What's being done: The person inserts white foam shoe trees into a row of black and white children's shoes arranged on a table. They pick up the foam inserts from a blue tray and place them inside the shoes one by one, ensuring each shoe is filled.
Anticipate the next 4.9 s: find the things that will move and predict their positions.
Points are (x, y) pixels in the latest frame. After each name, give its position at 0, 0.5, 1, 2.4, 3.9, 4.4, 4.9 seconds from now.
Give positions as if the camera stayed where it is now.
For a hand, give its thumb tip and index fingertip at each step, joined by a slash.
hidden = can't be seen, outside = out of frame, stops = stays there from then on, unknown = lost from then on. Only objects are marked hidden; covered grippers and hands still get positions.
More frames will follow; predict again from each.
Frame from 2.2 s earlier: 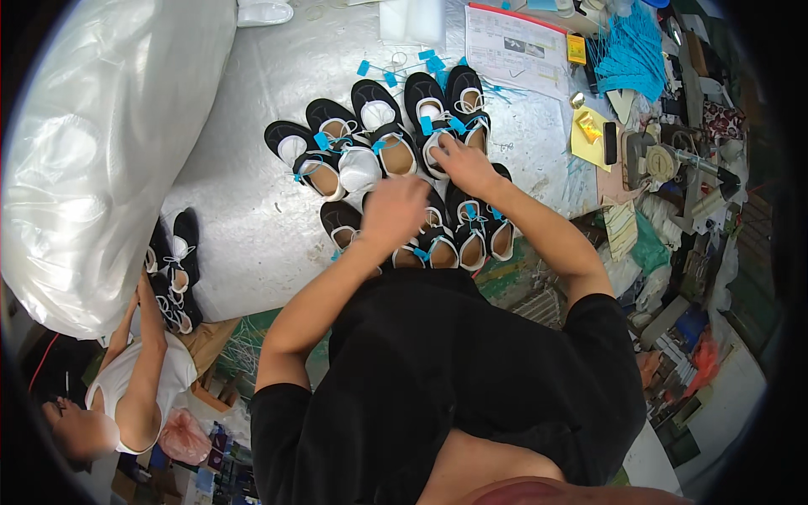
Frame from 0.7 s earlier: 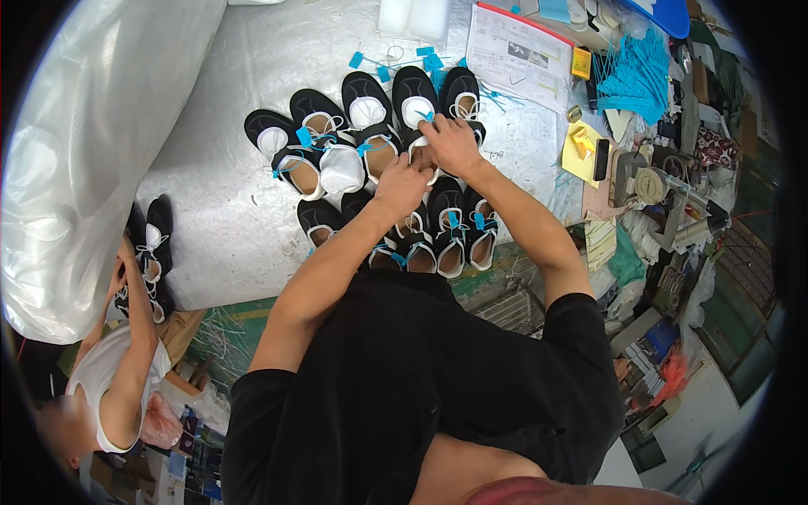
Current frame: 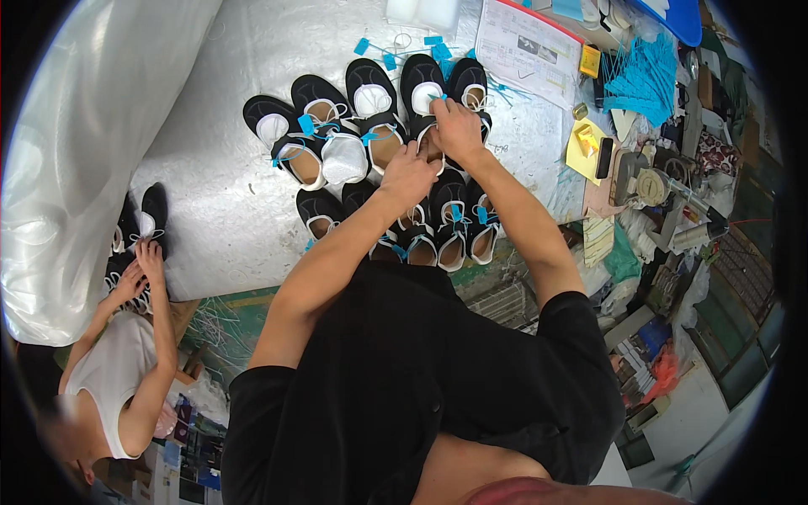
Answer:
white foam shoe tree: (343, 158) (343, 158) (333, 132) (322, 111) stops
left hand: (433, 182)/(428, 172) (377, 215)/(376, 192) (366, 196)/(356, 168) (412, 113)/(404, 111) (375, 123)/(371, 120) (402, 125)/(396, 107) (448, 176)/(432, 164)
right hand: (433, 127)/(435, 110) (358, 172)/(340, 148) (353, 154)/(346, 141) (509, 273)/(518, 267) (587, 166)/(589, 159) (599, 195)/(602, 188) (433, 10)/outside

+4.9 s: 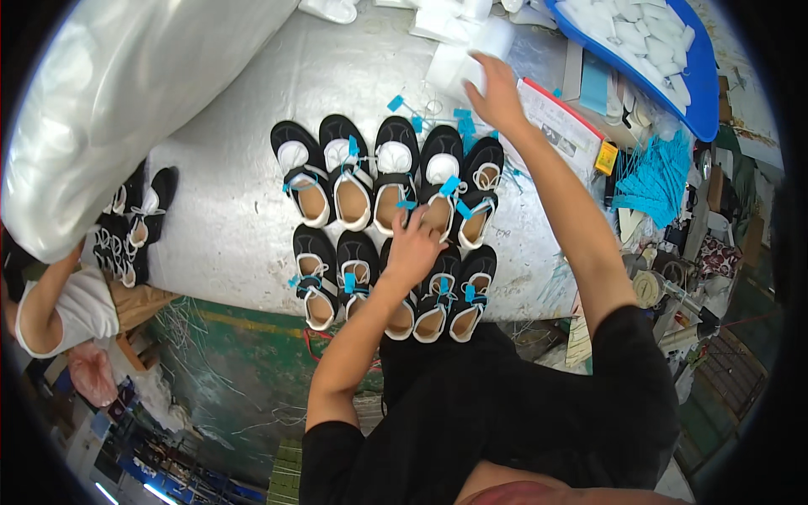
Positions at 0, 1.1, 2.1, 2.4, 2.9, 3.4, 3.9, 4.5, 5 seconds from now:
white foam shoe tree: hidden (358, 186) (321, 296) (318, 283) (316, 275) (313, 269) (315, 257) (313, 250) (311, 264)
white foam shoe tree: hidden (481, 244) (475, 342) (468, 342) (471, 302) (471, 287) (475, 281) (478, 278) (471, 274)
left hand: (446, 250)/(434, 235) (353, 187)/(322, 137) (328, 318)/(337, 296) (326, 299)/(314, 267) (323, 292)/(320, 265) (322, 288)/(297, 262) (318, 284)/(305, 266) (314, 268)/(315, 256) (440, 344)/(450, 333)
right hand: (470, 85)/(475, 55) (490, 267)/(514, 243) (464, 364)/(484, 351) (458, 364)/(481, 351) (457, 326)/(476, 317) (464, 318)/(471, 310) (463, 314)/(488, 299) (465, 311)/(482, 297) (460, 313)/(469, 306)

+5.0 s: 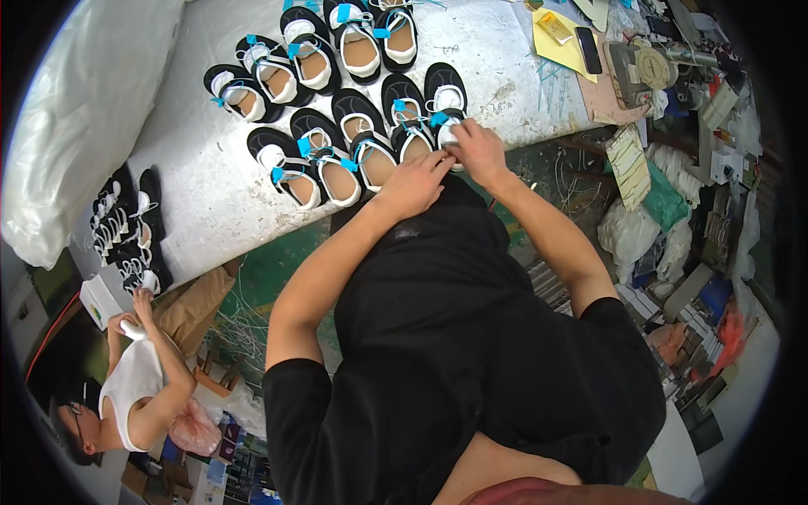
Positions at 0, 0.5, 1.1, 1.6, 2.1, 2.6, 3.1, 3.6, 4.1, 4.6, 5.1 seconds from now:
white foam shoe tree: (447, 109) (446, 104) (446, 113) (449, 129) (444, 95) stops
white foam shoe tree: hidden hidden hidden hidden hidden hidden (274, 137) (303, 198) (332, 180) (327, 148) (320, 143)
white foam shoe tree: hidden hidden hidden hidden hidden hidden (343, 107) (365, 65) (423, 31) (472, 107) (467, 101)
white foam shoe tree: hidden hidden hidden hidden hidden hidden (380, 95) (402, 102) (424, 110) (480, 180) (482, 171)
left hand: (441, 184)/(446, 166) (447, 175)/(447, 166) (448, 182)/(446, 176) (447, 186)/(445, 182) outside outside (305, 146)/(257, 139) (308, 212)/(301, 193) (338, 202)/(343, 183) (339, 178)/(333, 157) (340, 167)/(331, 155)
right hand: (452, 147)/(454, 132) (451, 137)/(450, 132) (466, 135)/(469, 124) (459, 142)/(457, 125) outside outside (384, 135)/(344, 113) (400, 97)/(370, 79) (436, 62)/(440, 25) (485, 137)/(486, 100) (480, 127)/(480, 91)

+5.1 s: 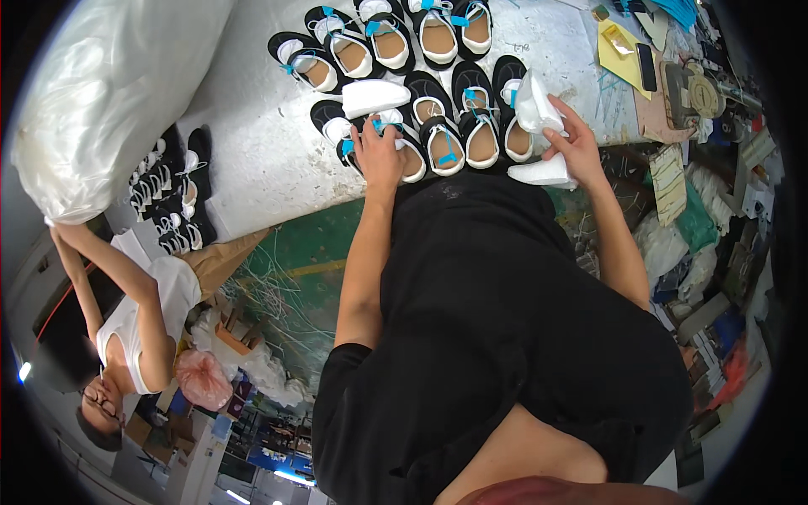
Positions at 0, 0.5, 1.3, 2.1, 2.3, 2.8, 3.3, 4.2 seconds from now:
white foam shoe tree: (537, 105) (539, 113) (499, 186) (494, 120) (493, 114) (474, 108) (506, 106) (507, 151)
white foam shoe tree: (543, 173) (549, 189) (514, 239) (518, 179) (513, 176) (495, 174) (536, 177) (424, 190)
left hand: (405, 148)/(398, 136) (384, 114)/(387, 103) (409, 354)/(358, 345) (457, 331)/(396, 349) (436, 322)/(372, 338) (375, 324)/(303, 343) (338, 276)/(272, 265) (405, 193)/(427, 181)
right hand: (546, 132)/(550, 97) (555, 139)/(558, 109) (514, 204)/(514, 167) (511, 138)/(504, 102) (508, 132)/(502, 96) (490, 129)/(490, 90) (527, 136)/(522, 94) (512, 163)/(513, 132)

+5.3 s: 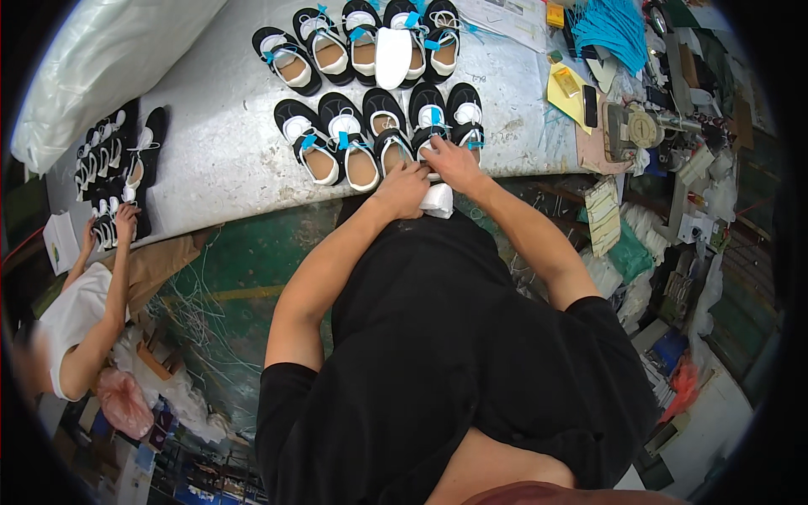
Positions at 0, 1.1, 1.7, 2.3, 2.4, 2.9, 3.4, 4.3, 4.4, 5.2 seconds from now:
white foam shoe tree: (393, 57) (393, 57) (393, 57) (393, 57) (393, 57) (393, 57) (393, 57) (426, 73) (438, 66) (444, 46)
white foam shoe tree: (437, 199) (443, 197) (459, 181) (400, 170) (398, 159) (392, 142) (391, 126) (388, 121) stops
left hand: (417, 210)/(420, 186) (423, 210)/(424, 190) (399, 180)/(412, 155) (400, 127)/(398, 121) (403, 126)/(400, 120) (398, 129)/(402, 116) (370, 119)/(377, 91) (353, 72)/(358, 58) (362, 63)/(368, 48) (433, 41)/(449, 26)
right hand: (433, 161)/(431, 150) (439, 131)/(439, 122) (467, 195)/(469, 159) (417, 191)/(400, 166) (410, 182)/(393, 160) (400, 165)/(395, 152) (414, 149)/(412, 142) (417, 74)/(442, 29) (432, 74)/(462, 31) (430, 76)/(442, 51)

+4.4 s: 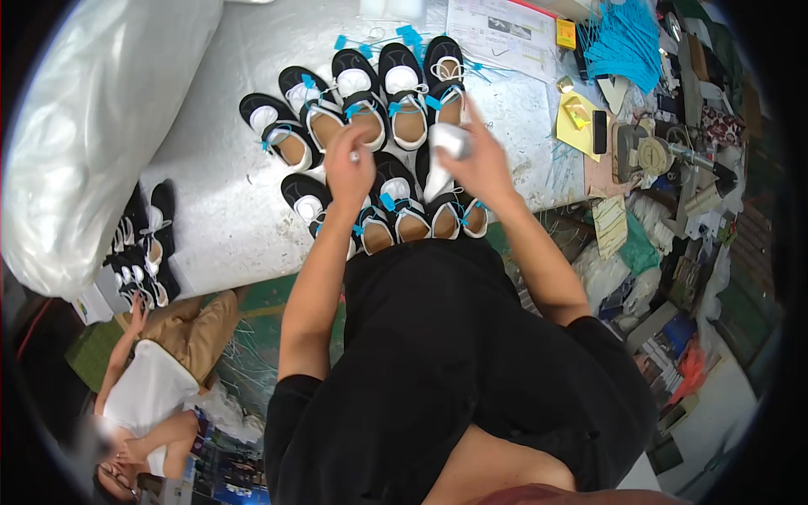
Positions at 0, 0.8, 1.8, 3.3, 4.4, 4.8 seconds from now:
white foam shoe tree: (443, 157) (445, 110) (443, 73) (453, 73) stops
left hand: (361, 142)/(366, 126) (434, 88)/(450, 65) (426, 52)/(446, 42) (483, 386)/(443, 416) (468, 322)/(424, 277) (473, 322)/(437, 385)
right hand: (437, 153)/(467, 96) (434, 138)/(445, 110) (449, 98)/(445, 80) (481, 377)/(505, 378) (492, 310)/(474, 299) (480, 329)/(472, 311)

